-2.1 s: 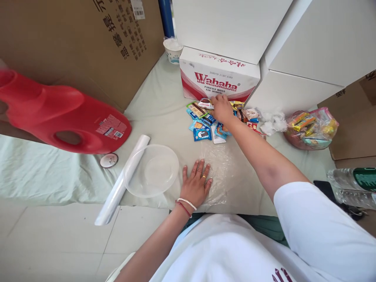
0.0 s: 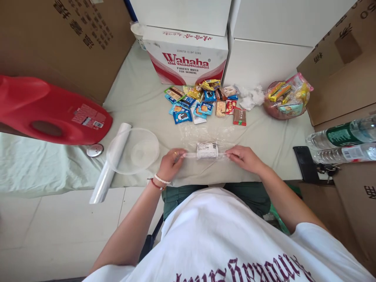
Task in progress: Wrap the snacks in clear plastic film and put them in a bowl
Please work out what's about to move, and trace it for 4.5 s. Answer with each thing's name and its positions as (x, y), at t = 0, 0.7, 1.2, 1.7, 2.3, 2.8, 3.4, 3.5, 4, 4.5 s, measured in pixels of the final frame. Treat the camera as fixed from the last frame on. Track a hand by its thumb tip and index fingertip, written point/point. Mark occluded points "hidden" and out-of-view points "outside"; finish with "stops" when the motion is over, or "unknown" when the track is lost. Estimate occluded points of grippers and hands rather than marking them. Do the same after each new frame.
white and brown snack packet: (207, 150) (207, 150) (201, 147) (202, 147) (211, 147) (209, 148) (197, 145) (197, 142) (241, 106) (272, 97)
clear plastic film sheet: (207, 149) (207, 148) (204, 147) (208, 146) (214, 147) (212, 149) (197, 145) (197, 142) (241, 106) (272, 97)
left hand: (185, 154)/(187, 154) (189, 144)/(181, 138) (184, 144)/(181, 137) (193, 146)/(189, 147) (209, 154)/(212, 147) (205, 160)/(213, 148) (201, 161)/(205, 152) (193, 165)/(197, 156) (184, 167)/(187, 164) (184, 168)/(187, 165)
right hand: (227, 155)/(223, 157) (206, 133)/(204, 132) (206, 156)/(198, 155) (205, 157)/(197, 155) (218, 163)/(212, 161) (223, 140)/(224, 134) (200, 148)/(197, 148) (195, 149)/(196, 144) (244, 109)/(250, 97) (273, 97)/(278, 91)

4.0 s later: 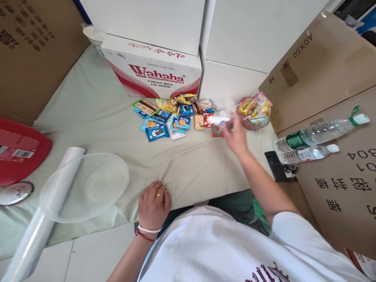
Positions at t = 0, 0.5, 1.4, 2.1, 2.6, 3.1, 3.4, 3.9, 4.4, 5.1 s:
white and brown snack packet: (220, 121) (243, 111) (248, 110) stops
clear plastic film sheet: (220, 121) (243, 111) (248, 110) stops
clear plastic film sheet: hidden hidden (238, 126) (205, 164) (197, 170) (192, 184) (192, 186) (204, 185) (188, 178) (187, 169)
left hand: (164, 191)/(168, 188) (164, 193)/(168, 189) (165, 192)/(165, 189) (198, 174)/(191, 174) (181, 165)/(176, 169) (191, 175)/(187, 180) (191, 175)/(186, 180) (192, 184)/(189, 192) (186, 174)/(183, 178) (200, 190)/(194, 174)
right hand: (223, 125)/(226, 113) (244, 110)/(247, 106) (241, 125)/(240, 123) (224, 165)/(223, 165) (219, 180)/(218, 181) (208, 165)/(208, 165) (195, 182)/(200, 181) (219, 159)/(219, 161) (191, 182)/(192, 174) (192, 177)/(193, 175)

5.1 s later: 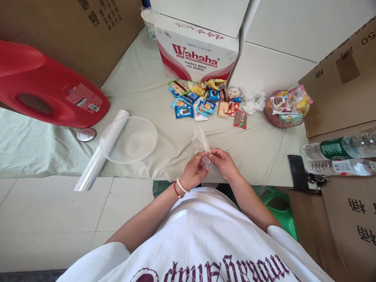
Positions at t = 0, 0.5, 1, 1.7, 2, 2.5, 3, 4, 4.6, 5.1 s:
clear plastic film sheet: (203, 149) (205, 155) (207, 154) (214, 158) stops
yellow snack packets: (216, 84) (216, 84) (216, 84) (216, 84) (216, 84) (216, 84) (216, 84) (214, 84) (226, 83) (256, 140)
left hand: (211, 169)/(209, 154) (199, 155)/(196, 156) (176, 161)/(171, 158) (196, 153)/(195, 140) (197, 158)/(192, 140) (200, 162)/(192, 141) (199, 162)/(192, 140) (199, 161)/(192, 141) (199, 161)/(192, 141) (198, 158)/(192, 140)
right hand: (207, 155)/(208, 155) (220, 147)/(216, 148) (229, 146)/(228, 149) (238, 153)/(237, 153) (249, 139)/(248, 140) (192, 115)/(188, 109) (216, 112)/(214, 112) (214, 76)/(224, 77) (222, 87)/(228, 88) (255, 139)/(259, 137)

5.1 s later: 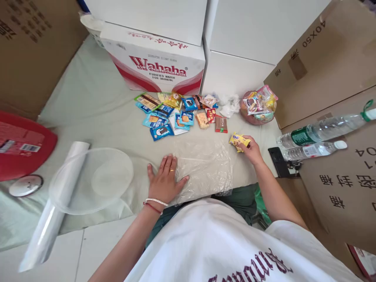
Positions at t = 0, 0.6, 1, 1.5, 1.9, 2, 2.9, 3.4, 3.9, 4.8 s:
clear plastic film sheet: (204, 166) (204, 166) (204, 166) (204, 166) (204, 166) (204, 166) (204, 166) (202, 169) (201, 159) (198, 168)
yellow snack packets: (239, 142) (232, 150) (202, 163) (201, 167) (198, 170) (198, 170) (201, 169) (201, 169) (201, 169) (197, 168)
left hand: (186, 175)/(176, 156) (188, 176)/(175, 156) (190, 178)/(176, 157) (190, 180)/(177, 157) (190, 181)/(177, 158) (190, 180)/(176, 158) (175, 185)/(184, 172) (177, 191)/(180, 186) (178, 163)/(171, 156) (176, 163)/(175, 163)
right hand: (239, 141)/(241, 138) (237, 155)/(237, 146) (216, 162)/(207, 154) (206, 172)/(203, 158) (202, 177)/(193, 164) (203, 176)/(193, 164) (213, 194)/(207, 177) (224, 179)/(217, 179) (211, 146)/(209, 138) (201, 181)/(191, 178)

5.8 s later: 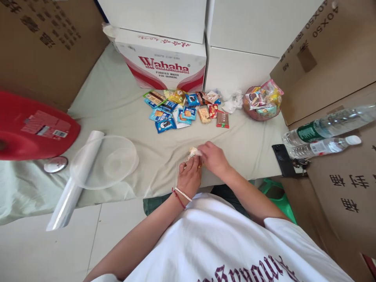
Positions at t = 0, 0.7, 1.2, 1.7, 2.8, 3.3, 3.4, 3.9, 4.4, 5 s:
clear plastic film sheet: (194, 154) (223, 120) (246, 100) (262, 86) (265, 87) stops
yellow snack packets: (194, 154) (224, 120) (246, 100) (262, 86) (265, 87) stops
clear plastic film sheet: hidden hidden hidden hidden (212, 156) (222, 157) (220, 160) (229, 158) (205, 154) (204, 158)
small crumpled plastic film wad: hidden hidden hidden hidden (203, 156) (183, 164) (191, 159) hidden hidden hidden
left hand: (198, 169)/(203, 160) (176, 179)/(180, 170) (175, 177)/(179, 170) (175, 177)/(179, 170) (213, 157)/(209, 146) (188, 156)/(184, 154) (197, 144)/(194, 147) (222, 136)/(221, 143) (203, 150)/(206, 158) (201, 151)/(201, 156)
right hand: (203, 154)/(198, 154) (229, 124)/(225, 116) unknown

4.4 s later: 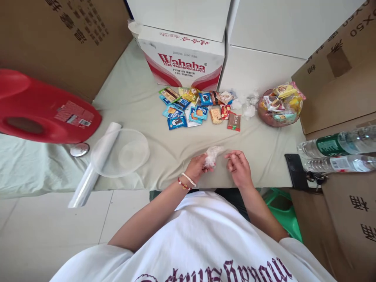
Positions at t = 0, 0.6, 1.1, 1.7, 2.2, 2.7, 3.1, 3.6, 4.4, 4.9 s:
clear plastic film sheet: (213, 155) (211, 160) (213, 163) (210, 162) (199, 159) (206, 166) (203, 162) (206, 166) (210, 166) (209, 150)
left hand: (210, 152)/(213, 159) (208, 152)/(208, 157) (198, 149)/(196, 156) (192, 151)/(193, 156) (184, 164)/(190, 170) (201, 176)/(196, 163) (190, 164)/(189, 164) (182, 162)/(182, 155) (193, 147)/(190, 150) (186, 149)/(188, 146)
right hand: (232, 155)/(230, 155) (223, 169)/(218, 167) (232, 172)/(228, 167) (238, 161)/(235, 162) (202, 160)/(212, 143) (207, 161)/(212, 149) (217, 162)/(221, 151) (228, 161)/(228, 161) (224, 158)/(224, 154) (229, 135)/(229, 137)

